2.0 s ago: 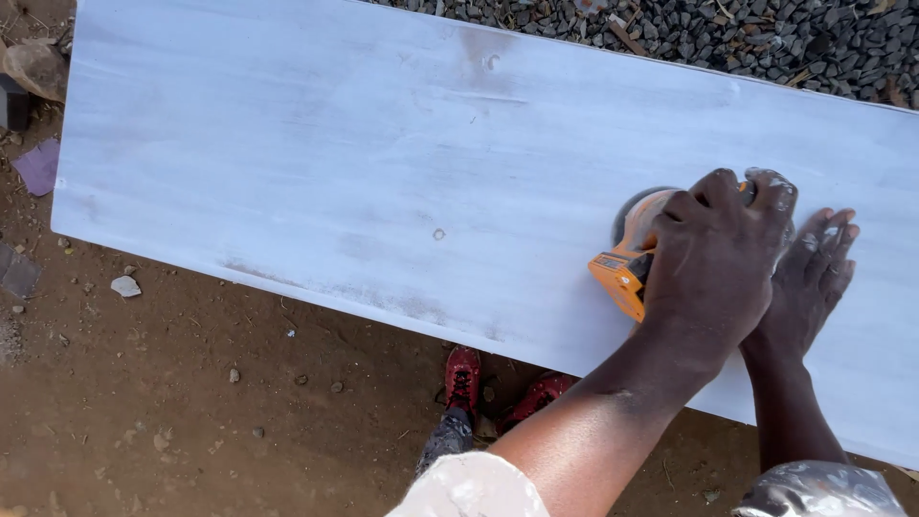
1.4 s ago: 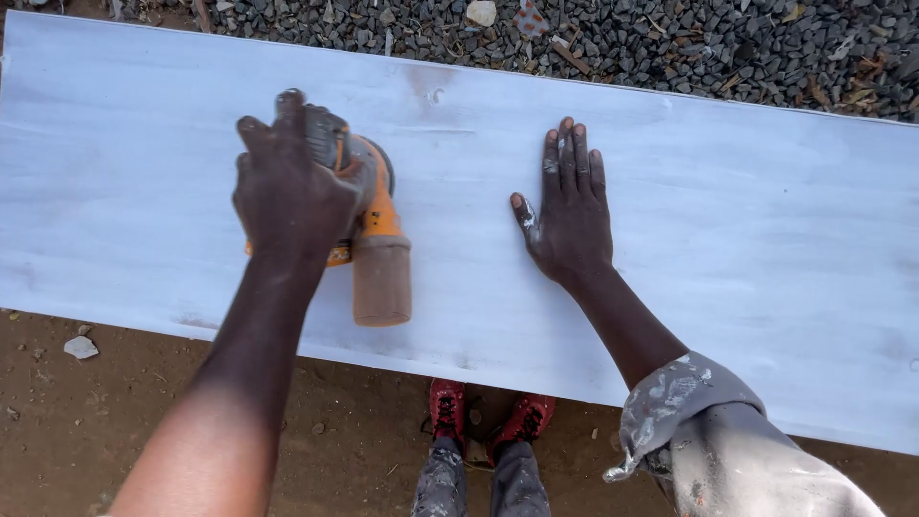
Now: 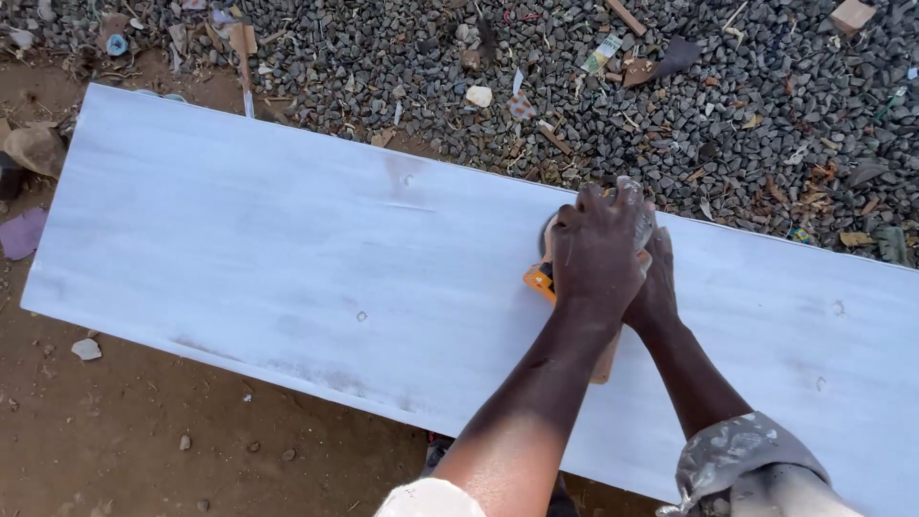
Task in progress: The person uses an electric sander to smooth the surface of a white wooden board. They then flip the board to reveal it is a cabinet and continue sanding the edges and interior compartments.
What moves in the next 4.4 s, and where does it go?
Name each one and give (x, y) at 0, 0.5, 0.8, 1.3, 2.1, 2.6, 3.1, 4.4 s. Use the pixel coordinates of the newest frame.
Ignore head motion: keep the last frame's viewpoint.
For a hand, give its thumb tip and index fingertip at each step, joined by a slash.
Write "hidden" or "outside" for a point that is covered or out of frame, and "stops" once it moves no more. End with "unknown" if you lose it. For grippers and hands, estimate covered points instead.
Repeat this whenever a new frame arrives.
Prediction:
orange and grey electric sander: (586, 261) (332, 187) (211, 186) (334, 178) (417, 211) (155, 191) (23, 316) outside
left hand: (642, 252)/(626, 193) (351, 152)/(314, 104) (205, 150)/(159, 104) (338, 146)/(299, 94) (434, 185)/(440, 144) (186, 158)/(132, 108) (17, 294)/outside outside
right hand: (592, 265)/(606, 223) (355, 177)/(367, 132) (267, 199)/(273, 159) (477, 184)/(501, 144) (431, 207)/(452, 186) (186, 186)/(199, 171) (38, 287)/(44, 274) outside/(8, 291)

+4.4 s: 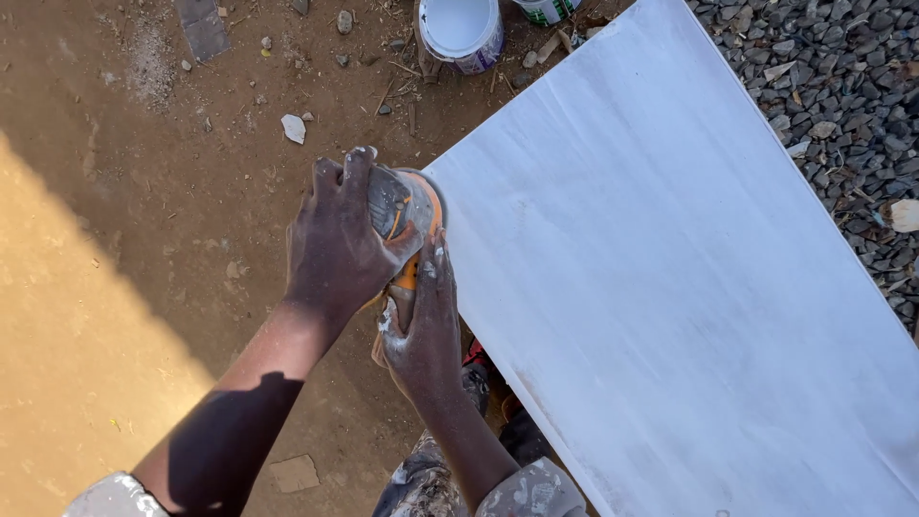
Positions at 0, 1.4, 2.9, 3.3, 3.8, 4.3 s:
orange and grey electric sander: (399, 233) (506, 253) (449, 340) (439, 310) (456, 328) (478, 191)
left hand: (402, 227)/(367, 158) (507, 223)/(503, 155) (462, 336)/(460, 238) (459, 307)/(425, 211) (479, 307)/(482, 237) (512, 186)/(533, 118)
right hand: (387, 300)/(431, 237) (525, 180)/(540, 159) (471, 302)/(480, 272) (447, 297)/(491, 256) (470, 309)/(486, 282) (543, 144)/(561, 138)

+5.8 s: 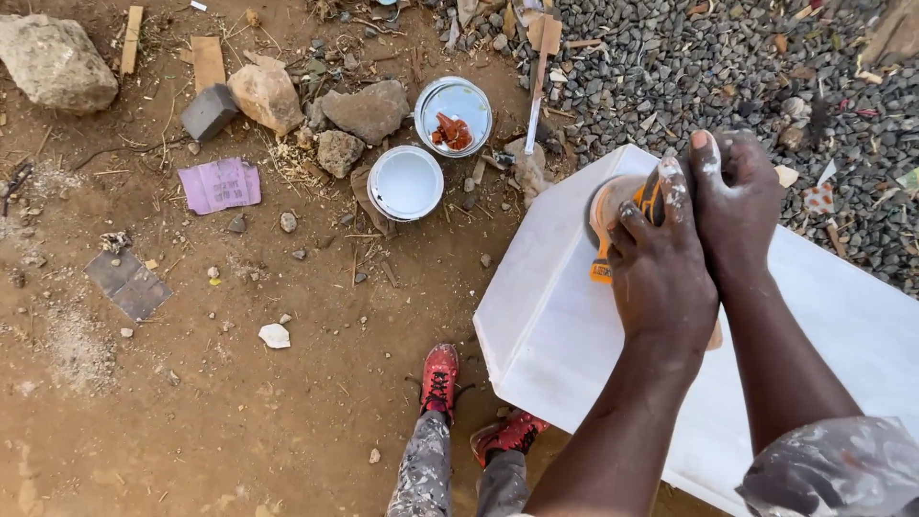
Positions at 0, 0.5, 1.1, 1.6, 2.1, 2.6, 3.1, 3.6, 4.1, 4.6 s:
orange and grey electric sander: (643, 230) (637, 226) (591, 288) (601, 333) (610, 330) (582, 308) (577, 310) (597, 192) (595, 94) (612, 136)
left hand: (677, 237)/(667, 172) (674, 235)/(668, 168) (615, 322)/(636, 246) (600, 348)/(608, 291) (607, 331)/(659, 286) (624, 326)/(664, 309) (604, 322)/(662, 316) (614, 220)/(708, 206) (626, 98)/(724, 59) (618, 160)/(722, 151)
right hand: (700, 135)/(700, 166) (704, 138)/(690, 178) (676, 235)/(661, 259) (671, 265)/(658, 282) (687, 322)/(677, 332) (674, 347)/(653, 357) (668, 350)/(639, 355) (535, 334)/(577, 352) (466, 301)/(542, 349) (455, 278)/(533, 330)

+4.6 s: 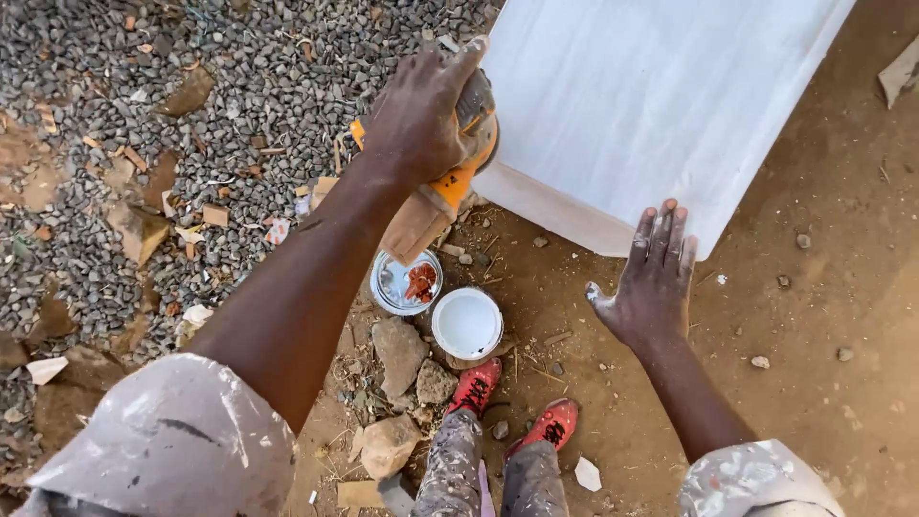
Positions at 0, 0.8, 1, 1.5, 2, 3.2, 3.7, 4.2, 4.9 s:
orange and grey electric sander: (457, 144) (473, 134) (477, 135) (453, 156) (616, 194) (607, 203) (449, 163) (453, 157) (712, 273)
left hand: (479, 135)/(476, 38) (505, 125)/(499, 33) (504, 115)/(499, 38) (467, 137)/(430, 51) (628, 193)/(648, 125) (620, 207)/(638, 121) (467, 146)/(416, 65) (453, 147)/(414, 69) (727, 288)/(754, 194)
right hand: (586, 285)/(650, 209) (490, 68)/(509, 61) (492, 60)/(509, 53) (442, 211)/(437, 216) (541, 260)/(558, 264) (523, 263)/(525, 263) (442, 226)/(436, 229) (450, 218)/(441, 227) (665, 338)/(659, 328)

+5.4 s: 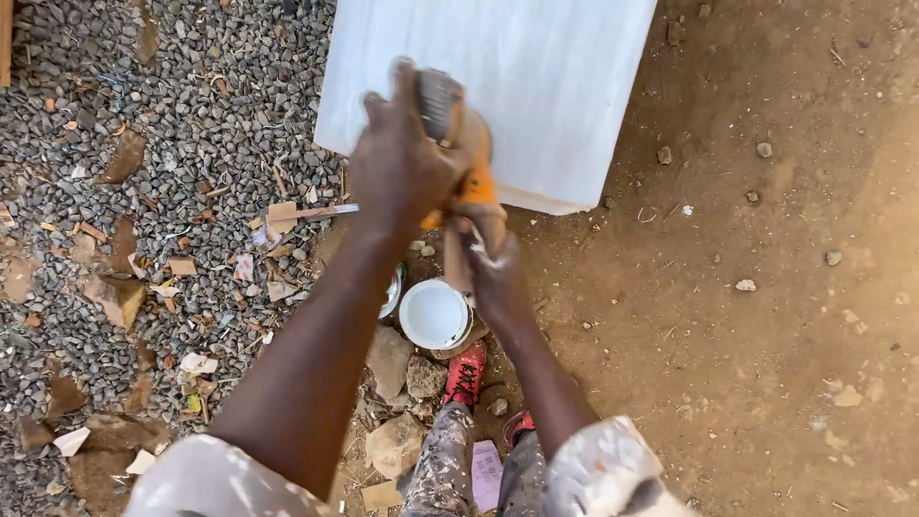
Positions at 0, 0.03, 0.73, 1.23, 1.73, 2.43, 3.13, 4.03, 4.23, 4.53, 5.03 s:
orange and grey electric sander: (455, 158) (449, 151) (651, 182) (575, 362) (795, 253) (889, 7) outside outside outside outside outside
white wooden cabinet: (495, 72) (495, 72) (495, 72) (495, 72) (495, 72) (495, 72) (495, 72) outside outside outside outside
left hand: (470, 134)/(413, 63) (457, 135)/(398, 56) (682, 166)/(702, 93) (576, 343)/(560, 266) (763, 214)/(746, 135) (899, 10)/outside outside outside outside outside outside
right hand: (467, 229)/(464, 232) (456, 221)/(457, 223) (594, 318)/(588, 315) (596, 302)/(598, 294) (844, 151)/(806, 153) outside outside outside outside outside outside

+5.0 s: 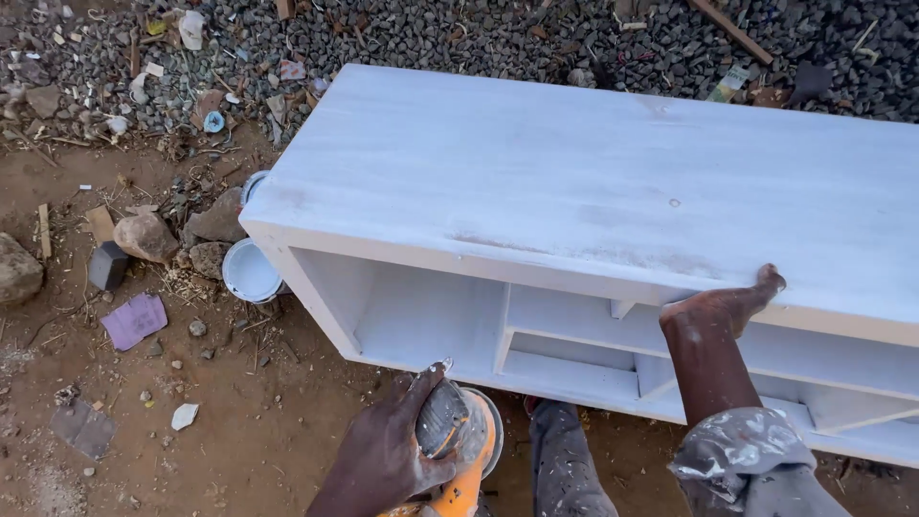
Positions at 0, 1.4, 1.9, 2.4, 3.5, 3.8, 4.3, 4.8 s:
orange and grey electric sander: (454, 445) (429, 286) (441, 214) (423, 243) (336, 305) (310, 287) (314, 304) (312, 306)
white wooden cabinet: (617, 258) (600, 204) (600, 201) (598, 195) (531, 170) stops
left hand: (464, 453)/(441, 371) (433, 294)/(391, 250) (450, 236)/(404, 171) (430, 262)/(381, 209) (348, 326)/(325, 295) (314, 307)/(298, 280) (318, 313)/(303, 290) (323, 314)/(305, 286)
right hand: (781, 281)/(742, 307) (686, 42)/(701, 40) (691, 32)/(703, 40) (701, 18)/(706, 53) (321, 294)/(339, 281) (294, 291)/(316, 272) (299, 301)/(315, 284) (297, 296)/(314, 282)

